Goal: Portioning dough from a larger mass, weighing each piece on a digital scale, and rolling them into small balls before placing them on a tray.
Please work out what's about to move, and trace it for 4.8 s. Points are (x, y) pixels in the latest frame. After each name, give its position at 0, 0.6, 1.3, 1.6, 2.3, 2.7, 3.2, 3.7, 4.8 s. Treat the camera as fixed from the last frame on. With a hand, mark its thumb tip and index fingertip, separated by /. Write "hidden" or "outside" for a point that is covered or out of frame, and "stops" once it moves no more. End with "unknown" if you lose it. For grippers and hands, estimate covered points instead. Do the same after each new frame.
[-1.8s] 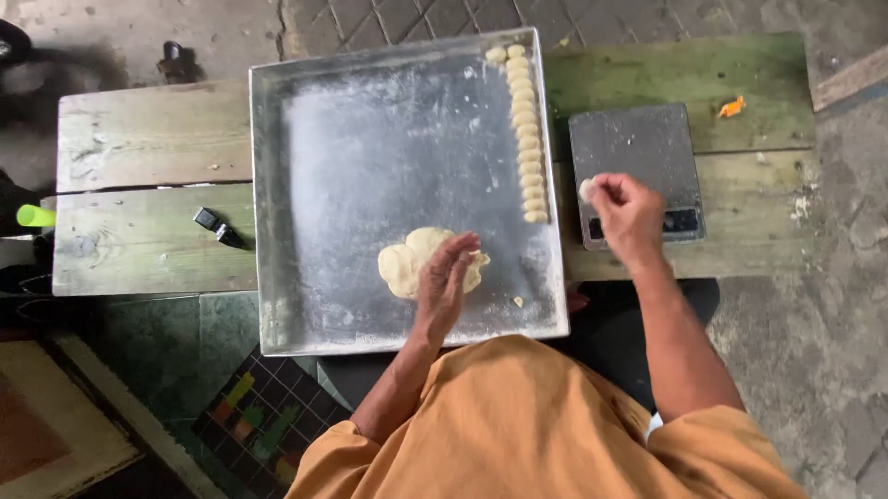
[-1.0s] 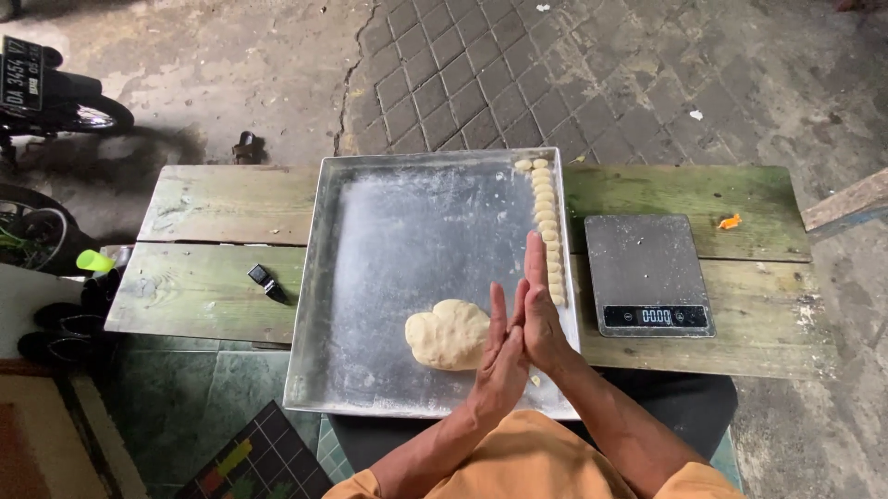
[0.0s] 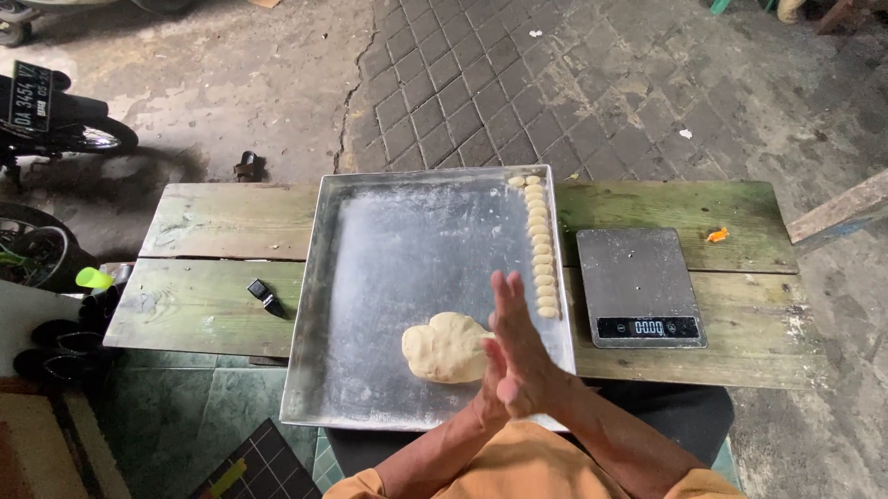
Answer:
left hand: (480, 355)/(505, 296) (448, 355)/(470, 289) (486, 364)/(481, 297) (451, 334)/(473, 273) (487, 382)/(493, 317) (504, 366)/(498, 321) (470, 320)/(489, 265) (469, 321)/(478, 264) (455, 338)/(483, 279)
right hand: (510, 417)/(481, 336) (521, 423)/(494, 304) (497, 426)/(480, 336) (499, 393)/(484, 316) (508, 368)/(501, 296) (509, 387)/(501, 304) (511, 398)/(496, 317) (501, 374)/(500, 291) (508, 388)/(499, 316)

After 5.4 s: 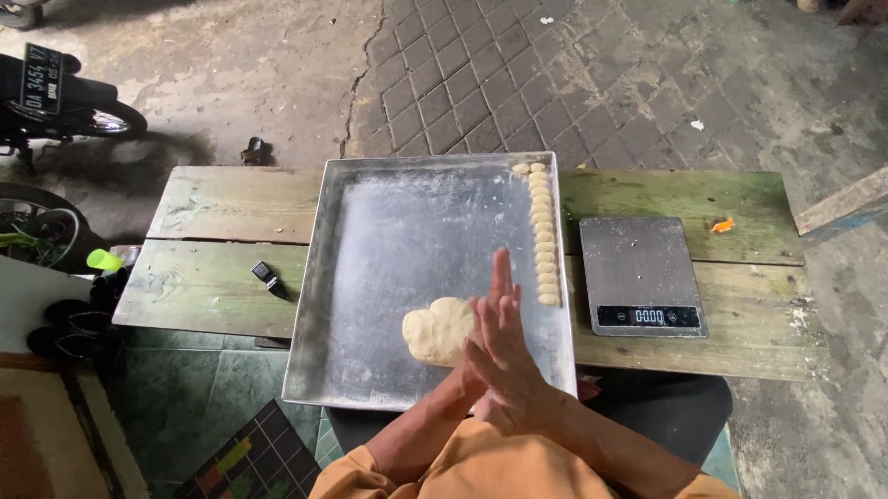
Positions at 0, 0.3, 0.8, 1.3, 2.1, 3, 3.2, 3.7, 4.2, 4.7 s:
left hand: (465, 299)/(488, 251) (459, 346)/(473, 279) (431, 305)/(465, 246) (427, 300)/(458, 250) (439, 308)/(482, 262) (434, 326)/(464, 264) (433, 305)/(458, 251) (455, 300)/(471, 251) (451, 294)/(478, 244) (444, 303)/(474, 256)
right hand: (489, 390)/(474, 308) (499, 345)/(499, 275) (446, 309)/(457, 256) (467, 393)/(446, 326) (486, 346)/(482, 279) (483, 346)/(485, 264) (462, 406)/(446, 304) (463, 427)/(437, 343) (462, 413)/(446, 323) (460, 417)/(434, 336)

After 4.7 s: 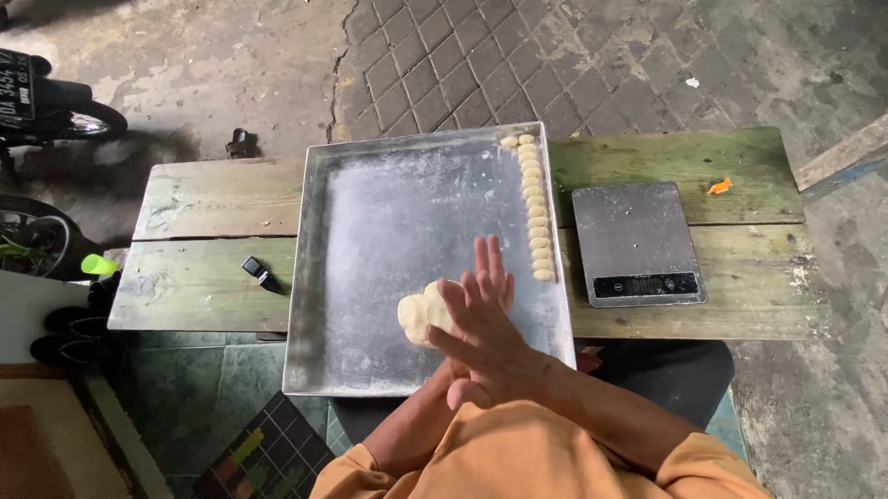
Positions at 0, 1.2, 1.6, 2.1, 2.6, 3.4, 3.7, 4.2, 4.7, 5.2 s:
left hand: (434, 287)/(462, 237) (413, 297)/(446, 235) (410, 306)/(443, 240) (412, 296)/(443, 232) (418, 290)/(448, 236) (424, 289)/(458, 232) (424, 277)/(453, 230) (432, 334)/(415, 268) (443, 321)/(426, 262) (446, 250)/(487, 222)
right hand: (456, 401)/(424, 323) (472, 333)/(463, 264) (475, 338)/(466, 257) (461, 381)/(436, 293) (462, 369)/(445, 292) (464, 343)/(453, 272) (449, 355)/(429, 285) (440, 331)/(417, 265) (444, 340)/(428, 269) (504, 293)/(509, 254)

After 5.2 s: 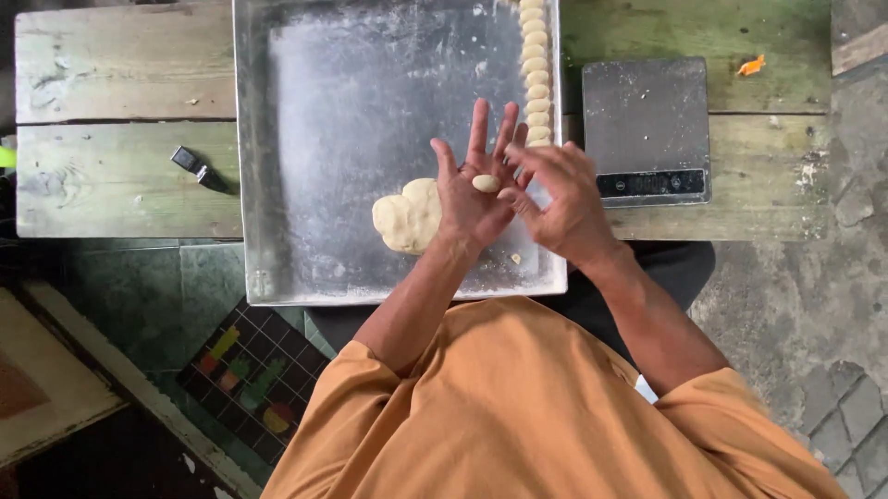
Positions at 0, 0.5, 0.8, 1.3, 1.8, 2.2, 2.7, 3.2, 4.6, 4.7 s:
small dough piece: (486, 183) (501, 172) (512, 28) (500, 13) stops
small dough piece: hidden hidden hidden hidden hidden hidden hidden (488, 225) (662, 131) (659, 133)
left hand: (427, 141)/(479, 104) (377, 188)/(414, 142) (324, 229)/(342, 182) (301, 235)/(317, 192) (337, 232)/(340, 190) (457, 255)/(462, 207) (474, 235)/(466, 198) (472, 240)/(478, 203) (455, 232)/(447, 198) (456, 231)/(450, 198)
right hand: (499, 196)/(508, 147) (503, 182)/(503, 168) (517, 40)/(518, 33) (506, 22)/(511, 9) (503, 36)/(501, 22) (471, 219)/(465, 200) (475, 217)/(473, 206) (481, 236)/(486, 218) (687, 133)/(673, 126) (673, 134)/(674, 128)

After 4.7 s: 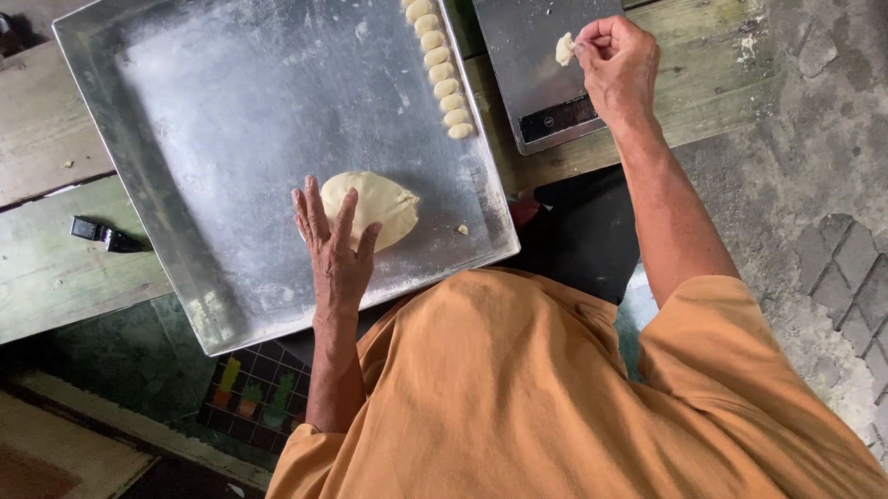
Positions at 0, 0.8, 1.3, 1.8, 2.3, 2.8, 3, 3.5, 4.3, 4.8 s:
small dough piece: (565, 49) (546, 42) (546, 42) (546, 42) (521, 69) (427, 194) hidden hidden hidden hidden
left hand: (377, 224)/(357, 192) (380, 217)/(370, 190) (380, 219)/(371, 193) (379, 221)/(373, 196) (404, 224)/(394, 194) (381, 200)/(378, 148) (325, 195)/(329, 135) (342, 292)/(332, 191) (309, 251)/(292, 153) (268, 320)/(241, 207)
right hand: (580, 46)/(578, 39) (673, 47)/(659, 45) (659, 41)/(647, 37) (589, 45)/(587, 37) (521, 64)/(517, 57) (409, 202)/(412, 184) (391, 220)/(372, 212) (376, 208)/(360, 97) (381, 378)/(293, 243) (382, 419)/(288, 318)

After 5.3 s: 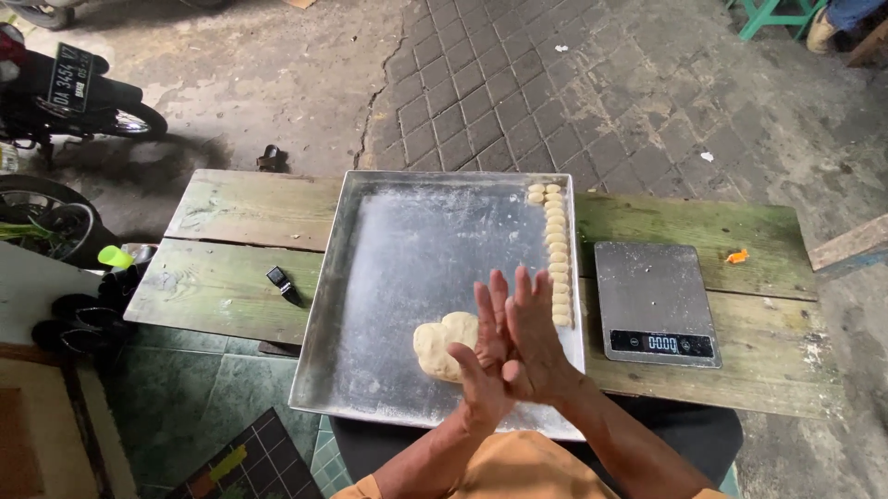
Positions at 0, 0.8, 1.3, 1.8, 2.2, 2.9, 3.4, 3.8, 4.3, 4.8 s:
left hand: (453, 348)/(484, 286) (473, 401)/(486, 299) (461, 346)/(484, 281) (452, 326)/(472, 267) (440, 335)/(466, 275) (452, 365)/(500, 302) (450, 344)/(489, 284) (443, 331)/(477, 273) (467, 348)/(505, 294) (443, 333)/(484, 278)
right hand: (512, 377)/(512, 303) (514, 427)/(493, 293) (516, 403)/(497, 276) (505, 387)/(506, 301) (495, 395)/(492, 312) (498, 375)/(499, 294) (502, 372)/(506, 297) (499, 398)/(495, 320) (508, 357)/(514, 291) (496, 364)/(499, 294)

